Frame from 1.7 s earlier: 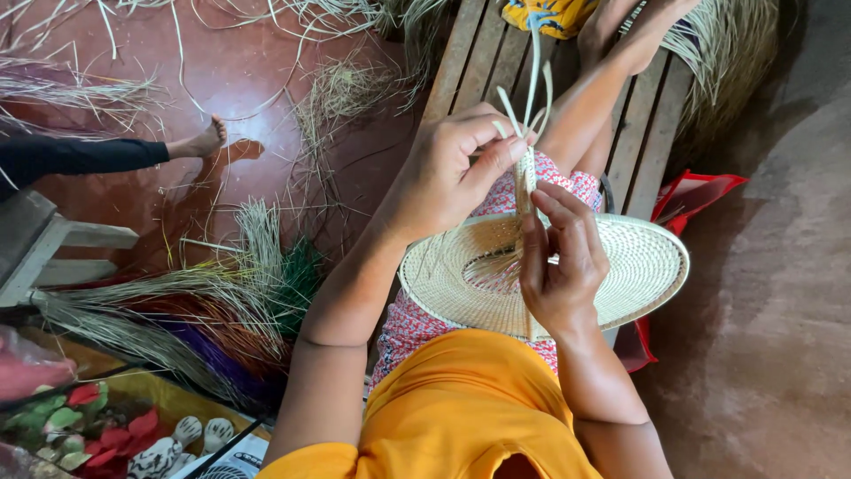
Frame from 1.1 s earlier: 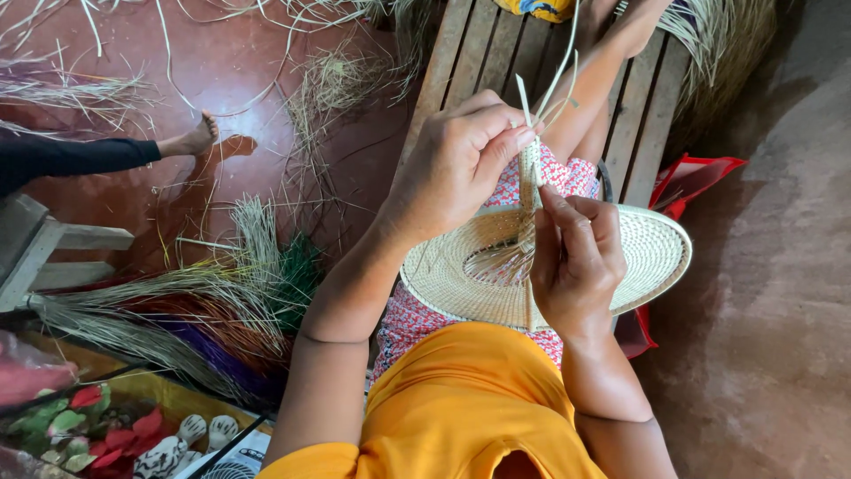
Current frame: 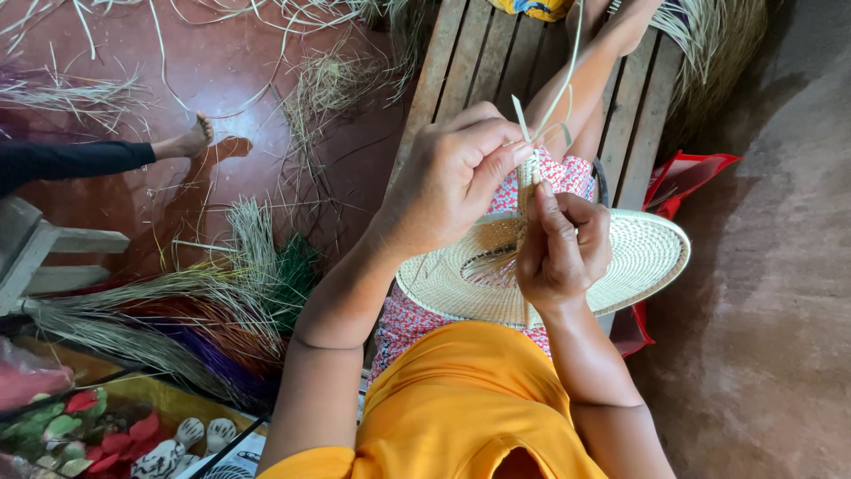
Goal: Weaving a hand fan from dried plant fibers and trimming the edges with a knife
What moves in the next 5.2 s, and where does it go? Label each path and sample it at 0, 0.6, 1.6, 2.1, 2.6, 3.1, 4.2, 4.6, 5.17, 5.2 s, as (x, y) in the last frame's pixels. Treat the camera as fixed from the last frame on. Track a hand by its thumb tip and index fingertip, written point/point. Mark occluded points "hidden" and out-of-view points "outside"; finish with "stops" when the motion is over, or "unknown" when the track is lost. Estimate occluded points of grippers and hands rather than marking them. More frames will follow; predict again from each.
left hand: (523, 138)/(529, 160) (521, 155)/(521, 164) (527, 171)/(539, 149) (525, 156)/(515, 173) (518, 166)/(511, 179) (518, 163)/(524, 148) (575, 176)/(578, 172) (521, 127)/(514, 124) (519, 132)/(511, 135) (518, 132)/(511, 135)
right hand: (544, 197)/(540, 185) (530, 209)/(534, 197) (538, 195)/(541, 189) (541, 217)/(555, 230) (540, 208)/(548, 225) (530, 192)/(548, 223) (529, 202)/(526, 220) (529, 198)/(531, 226) stops

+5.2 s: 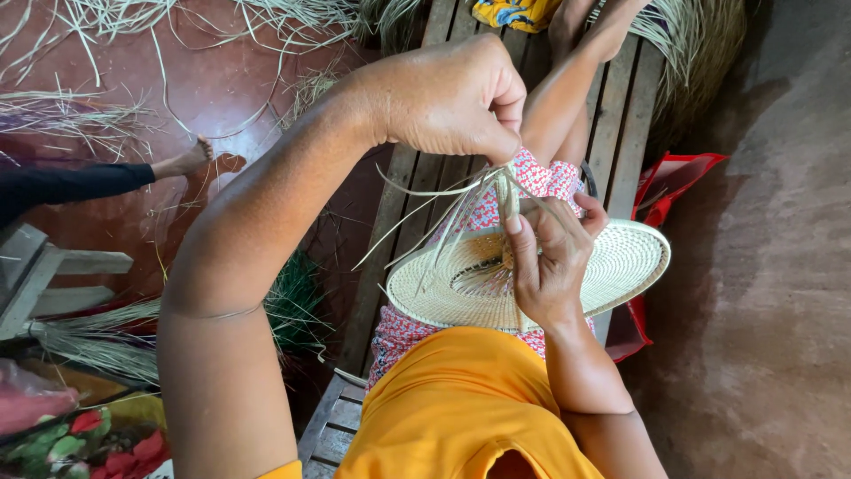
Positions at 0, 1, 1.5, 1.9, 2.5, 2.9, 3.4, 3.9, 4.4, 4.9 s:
thin pointed wooden stick tool: hidden (516, 213) (515, 228) (514, 231) (506, 233) (513, 224) (511, 217) (509, 211) (522, 273) (531, 257)
left hand: (500, 153)/(493, 156) (499, 146)/(489, 152) (504, 143)/(482, 146) (513, 150)/(485, 150) (495, 148)/(481, 155) (487, 154)/(483, 145) (483, 156)/(481, 151) (500, 157)/(505, 133) (506, 177)/(508, 161) (505, 172)/(508, 177)
right hand: (514, 215)/(518, 245) (510, 218)/(517, 244) (509, 216)/(513, 244) (509, 217)/(512, 244) (510, 220)/(518, 249) (517, 236)/(520, 251) (556, 211)/(570, 203) (511, 183)/(517, 180) (513, 247)/(530, 248) (511, 225)/(526, 221)

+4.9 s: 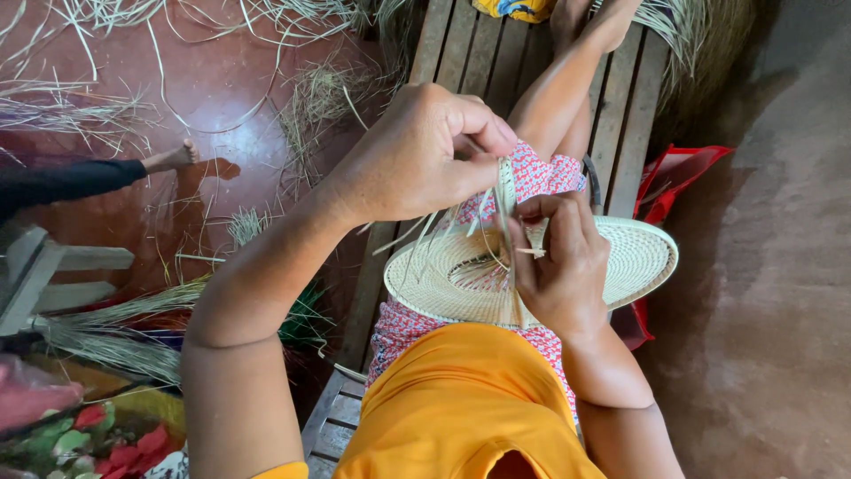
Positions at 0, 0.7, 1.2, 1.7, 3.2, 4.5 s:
woven oval straw hand fan: (508, 266) (511, 266) (499, 279) (494, 282) (493, 284) (500, 249)
thin pointed wooden stick tool: (531, 251) (536, 265) (565, 288) (571, 276) (581, 252) (531, 209)
left hand: (504, 164)/(506, 169) (517, 151)/(509, 158) (505, 134)/(535, 102) (461, 192)/(473, 137) (471, 200)/(473, 200) (480, 136)/(480, 128)
right hand: (510, 218)/(526, 214) (524, 238)/(532, 235) (500, 242)/(552, 223) (507, 235)/(542, 212) (493, 234)/(537, 206) (500, 181)/(512, 186)

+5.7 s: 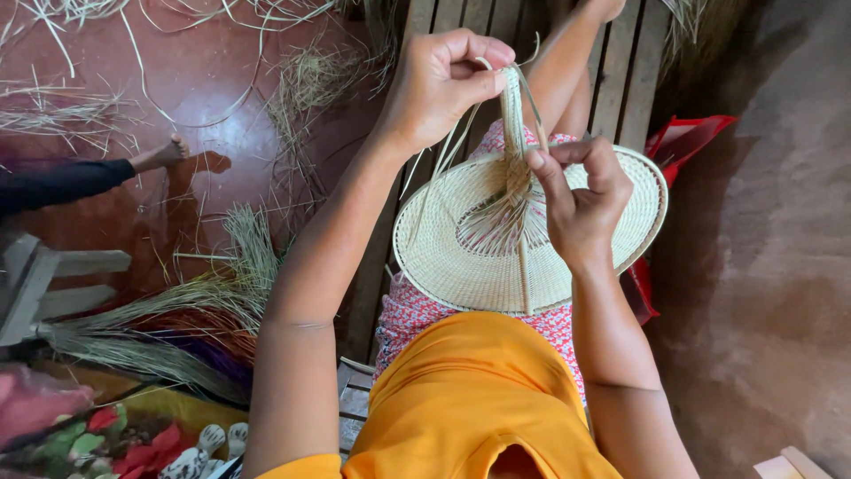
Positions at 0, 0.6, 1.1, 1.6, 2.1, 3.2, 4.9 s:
woven oval straw hand fan: (521, 224) (527, 232) (527, 235) (531, 238) (533, 239) (534, 242) (522, 240)
thin pointed wooden stick tool: (539, 130) (537, 160) (541, 171) (547, 186) (545, 189) (537, 174) hidden
left hand: (505, 79)/(503, 69) (525, 88)/(528, 80) (527, 92)/(531, 83) (534, 95)/(526, 93) (534, 103)/(533, 97) (522, 96)/(523, 96) (527, 84)/(548, 122)
right hand: (536, 152)/(555, 164) (524, 156)/(541, 188) (528, 158)/(535, 188) (530, 158)/(543, 174) (529, 155)/(540, 175) (530, 166)/(539, 175) (535, 144)/(542, 169)

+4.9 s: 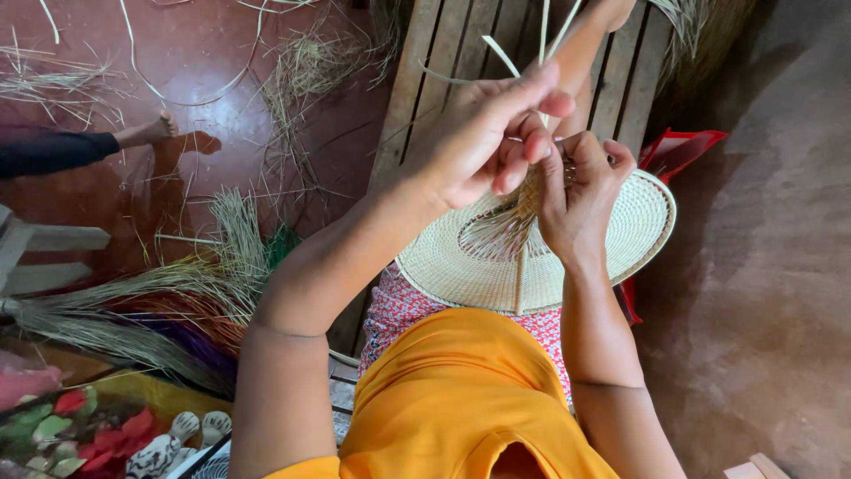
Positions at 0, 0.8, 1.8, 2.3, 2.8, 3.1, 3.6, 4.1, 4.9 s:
woven oval straw hand fan: (527, 237) (511, 220) (480, 236) stops
left hand: (548, 78)/(564, 119) outside (438, 199)/(427, 197) (438, 184)/(415, 186) (415, 166)/(391, 173) (416, 154)/(382, 167) (415, 145)/(391, 167) (407, 154)/(402, 173) (401, 159)/(395, 179)
right hand: (544, 141)/(549, 167) (524, 177)/(528, 178) (451, 198)/(474, 204) (442, 198)/(472, 207) (445, 194)/(471, 210) (447, 195)/(470, 210) (447, 194)/(474, 208) (459, 204)/(467, 207) (466, 212)/(465, 208)

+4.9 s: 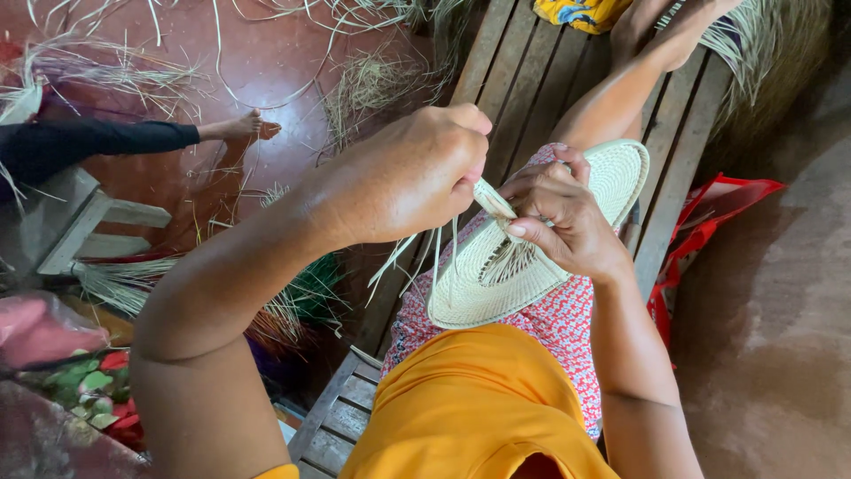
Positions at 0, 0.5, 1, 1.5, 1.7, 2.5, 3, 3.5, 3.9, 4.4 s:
thin pointed wooden stick tool: (500, 216) (504, 217) (500, 215) (504, 211) (506, 210) (513, 204) (501, 208) stops
left hand: (458, 170)/(450, 188) (477, 189)/(473, 175) (472, 179)/(472, 175) (473, 189)/(473, 186) (477, 199)/(482, 182) (470, 184)/(462, 182) (465, 183)/(463, 179) (473, 194)/(462, 190) (465, 177)/(460, 187) (458, 170)/(459, 181)
right hand: (511, 227)/(510, 224) (513, 226)/(520, 227) (506, 226)/(514, 221) (512, 210)/(517, 215) (516, 208)/(521, 213) (523, 215)/(535, 219) (511, 216)/(517, 221) stops

